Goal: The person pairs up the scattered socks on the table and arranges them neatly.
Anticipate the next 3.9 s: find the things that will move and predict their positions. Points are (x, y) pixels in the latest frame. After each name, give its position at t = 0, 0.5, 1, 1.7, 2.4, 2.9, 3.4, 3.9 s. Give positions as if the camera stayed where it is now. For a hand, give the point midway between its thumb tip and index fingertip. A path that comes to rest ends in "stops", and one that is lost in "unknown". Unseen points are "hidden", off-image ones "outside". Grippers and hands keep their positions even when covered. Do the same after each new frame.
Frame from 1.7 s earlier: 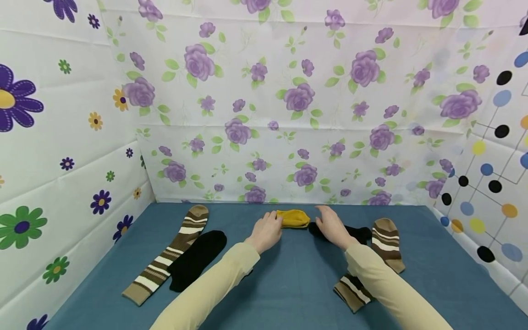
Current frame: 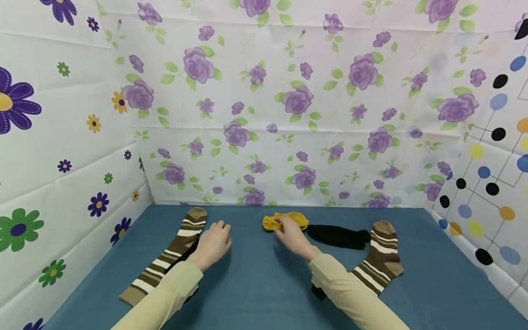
left hand: (228, 235) (208, 240) (195, 243) (180, 254) (178, 260) (178, 260) stops
right hand: (271, 223) (255, 228) (247, 231) (235, 234) (224, 235) (219, 237) (217, 236) (218, 232)

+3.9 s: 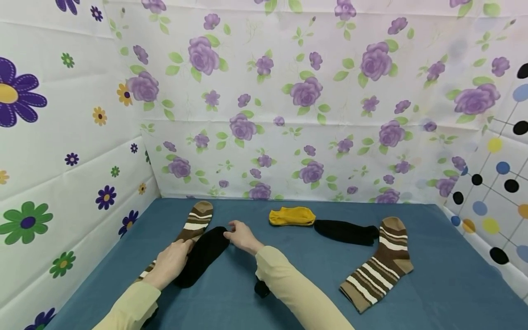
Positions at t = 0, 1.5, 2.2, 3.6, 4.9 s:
black ankle sock: (203, 255) (210, 247) (218, 245) (237, 237) (254, 236)
left hand: (187, 251) (199, 235) (202, 243) (219, 229) (231, 227)
right hand: (225, 227) (231, 228) (243, 219) (264, 218) (282, 221)

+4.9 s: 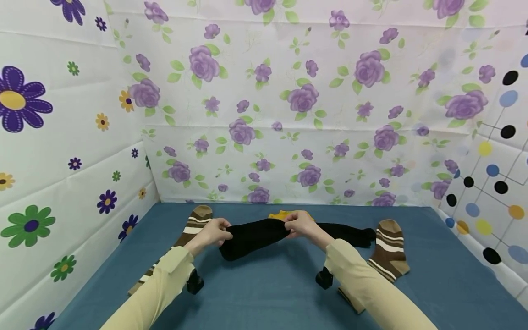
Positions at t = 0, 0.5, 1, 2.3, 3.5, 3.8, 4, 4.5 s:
black ankle sock: (254, 237) (260, 235) (264, 234) (277, 237) (287, 248) (289, 252) (290, 254) (291, 259)
left hand: (230, 230) (237, 225) (243, 223) (255, 224) (267, 233) (269, 236) (270, 238) (271, 242)
right hand: (281, 224) (287, 223) (291, 224) (304, 227) (314, 239) (317, 243) (319, 246) (319, 251)

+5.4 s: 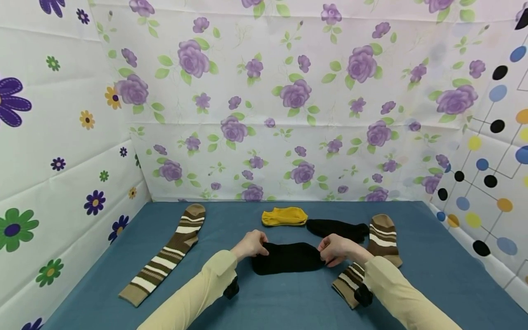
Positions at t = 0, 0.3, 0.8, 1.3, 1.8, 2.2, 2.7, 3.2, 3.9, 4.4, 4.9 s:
left hand: (265, 247) (266, 247) (266, 240) (268, 238) (273, 237) (275, 238) (280, 237) (286, 237) (295, 236) (299, 236) (299, 236)
right hand: (315, 253) (315, 253) (316, 248) (321, 245) (333, 241) (339, 241) (349, 239) (357, 237) (365, 230) (355, 224) (352, 230)

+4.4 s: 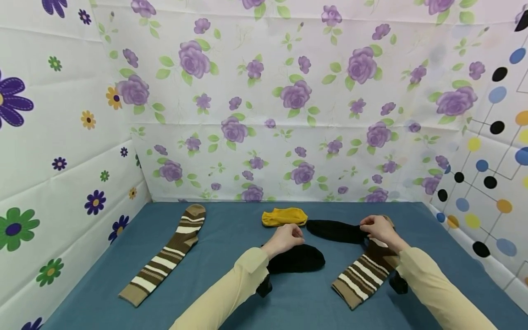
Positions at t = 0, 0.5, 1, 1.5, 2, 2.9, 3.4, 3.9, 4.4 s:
left hand: (299, 237) (299, 237) (306, 236) (317, 239) (320, 239) (327, 244) (335, 262) (335, 266) (328, 260)
right hand: (355, 224) (352, 231) (351, 234) (349, 229) (348, 236) (337, 232) (326, 228) (329, 231) (336, 233)

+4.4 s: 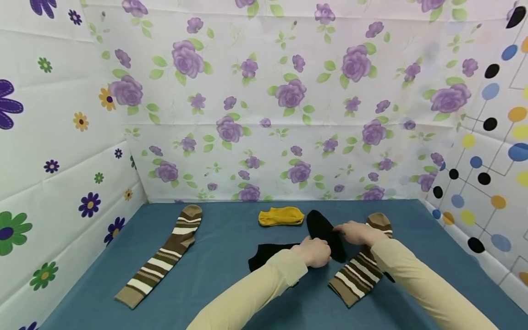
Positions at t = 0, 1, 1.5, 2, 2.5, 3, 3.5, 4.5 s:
black ankle sock: (327, 234) (324, 234) (327, 233) (338, 234) stops
left hand: (324, 258) (333, 261) (333, 264) (326, 254) (320, 240) (321, 243) (321, 242) (320, 226)
right hand: (332, 232) (318, 220) (328, 222) (342, 218) stops

